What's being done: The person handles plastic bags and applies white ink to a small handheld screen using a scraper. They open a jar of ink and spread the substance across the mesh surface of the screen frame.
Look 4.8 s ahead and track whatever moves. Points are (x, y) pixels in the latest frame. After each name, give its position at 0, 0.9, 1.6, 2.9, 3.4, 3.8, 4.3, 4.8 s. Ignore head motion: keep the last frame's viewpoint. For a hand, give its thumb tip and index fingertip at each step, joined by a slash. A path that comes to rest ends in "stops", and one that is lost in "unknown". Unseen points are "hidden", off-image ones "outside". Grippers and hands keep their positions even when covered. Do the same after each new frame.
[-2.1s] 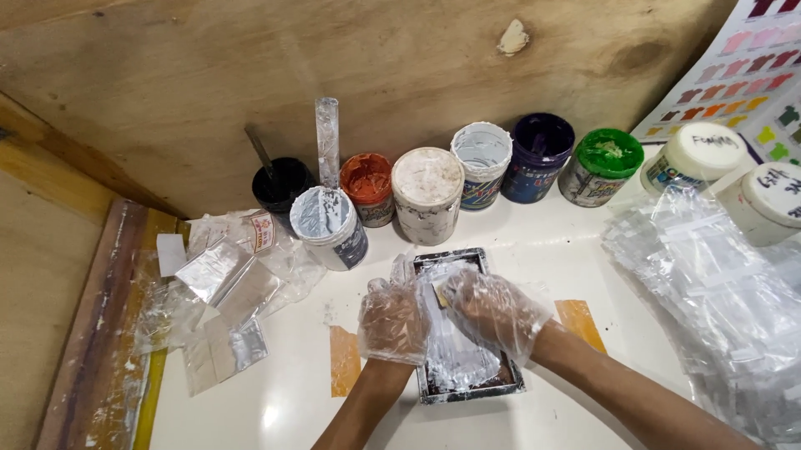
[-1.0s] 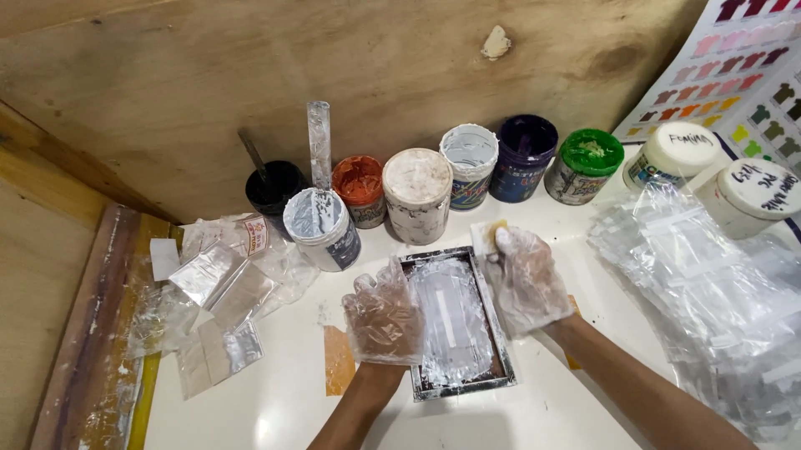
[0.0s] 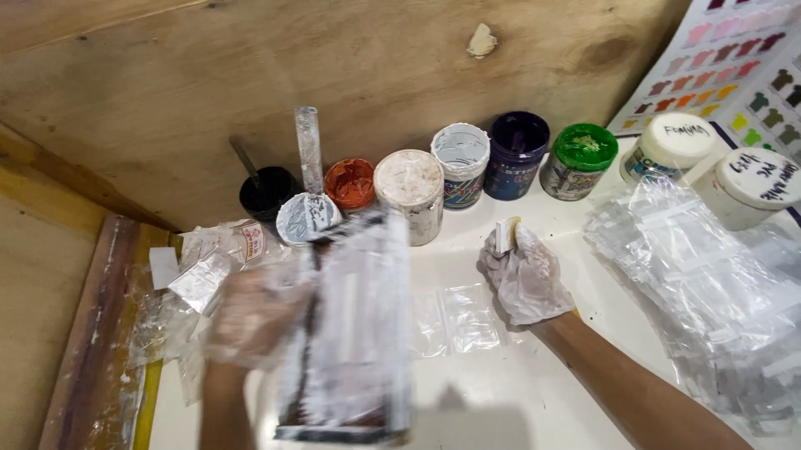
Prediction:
small black screen printing frame: (350, 331) (296, 306) (468, 321) (499, 319) stops
small wooden-handled scraper: (506, 235) (389, 344) (530, 210) (506, 267) (494, 266) (487, 276) (492, 287) (492, 259)
left hand: (314, 286)/(307, 296) (152, 352)/(211, 266) (386, 311)/(393, 289) (436, 317)/(434, 314) (420, 288)/(428, 285) (440, 303)/(448, 283) (443, 287)/(437, 259) (446, 285)/(439, 256)
right hand: (518, 224)/(500, 243) (395, 337)/(376, 342) (545, 201)/(532, 231) (502, 262)/(501, 254) (497, 264)/(495, 259) (489, 276)/(495, 290) (500, 291)/(507, 296) (523, 279)/(508, 269)

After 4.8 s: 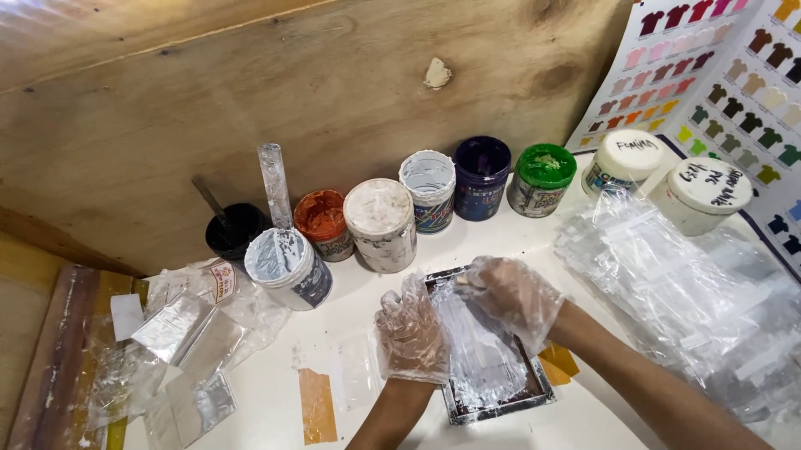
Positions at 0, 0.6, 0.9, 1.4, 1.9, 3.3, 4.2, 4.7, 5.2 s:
small black screen printing frame: (484, 344) (475, 340) (486, 340) (486, 340) (479, 339) (528, 320) (496, 399) outside (456, 438)
small wooden-handled scraper: (468, 283) (478, 374) (476, 325) (464, 322) (494, 375) (512, 244) (433, 331) (388, 437) (379, 422)
left hand: (428, 310)/(419, 281) (430, 312)/(418, 277) (428, 311)/(417, 278) (436, 319)/(419, 283) (431, 318)/(419, 278) (422, 365)/(407, 299) (384, 332)/(382, 296) (373, 314)/(378, 274) (369, 298)/(376, 266)
right hand: (500, 300)/(485, 292) (505, 382)/(490, 369) (475, 327)/(480, 332) (484, 336)/(487, 328) (521, 377)/(509, 368) (527, 262)/(537, 259) (449, 342)/(464, 334) (424, 420)/(436, 409) (428, 370)/(396, 364)

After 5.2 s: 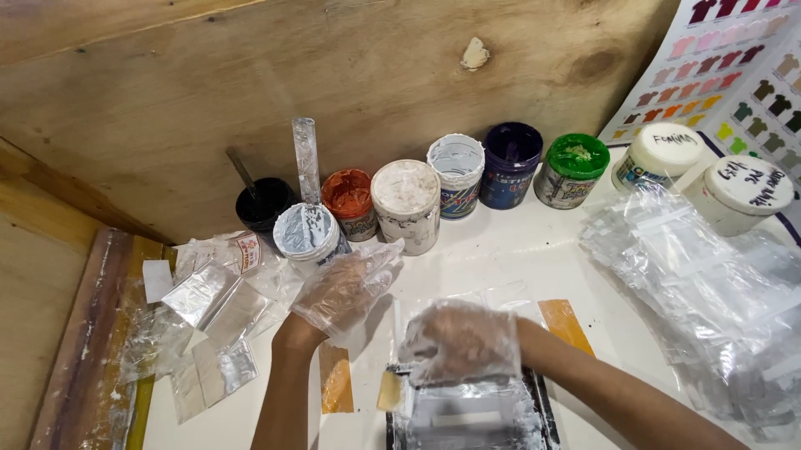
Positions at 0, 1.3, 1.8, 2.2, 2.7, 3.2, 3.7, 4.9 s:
clear plastic bag: (451, 325) (425, 245) (460, 250) (467, 242) (495, 237) (706, 221) (729, 269) (744, 288)
left hand: (389, 275)/(396, 245) (389, 232)/(364, 194) (359, 337)/(433, 262) (407, 327)/(430, 281) (472, 307)/(473, 302) (719, 308)/(719, 315) (795, 359)/(767, 370) outside
right hand: (445, 346)/(414, 338) (443, 227)/(444, 218) (522, 156)/(530, 177) (499, 180)/(484, 181) (544, 135)/(536, 134) (700, 97)/(699, 89) (690, 172)/(681, 155) (721, 151)/(727, 173)

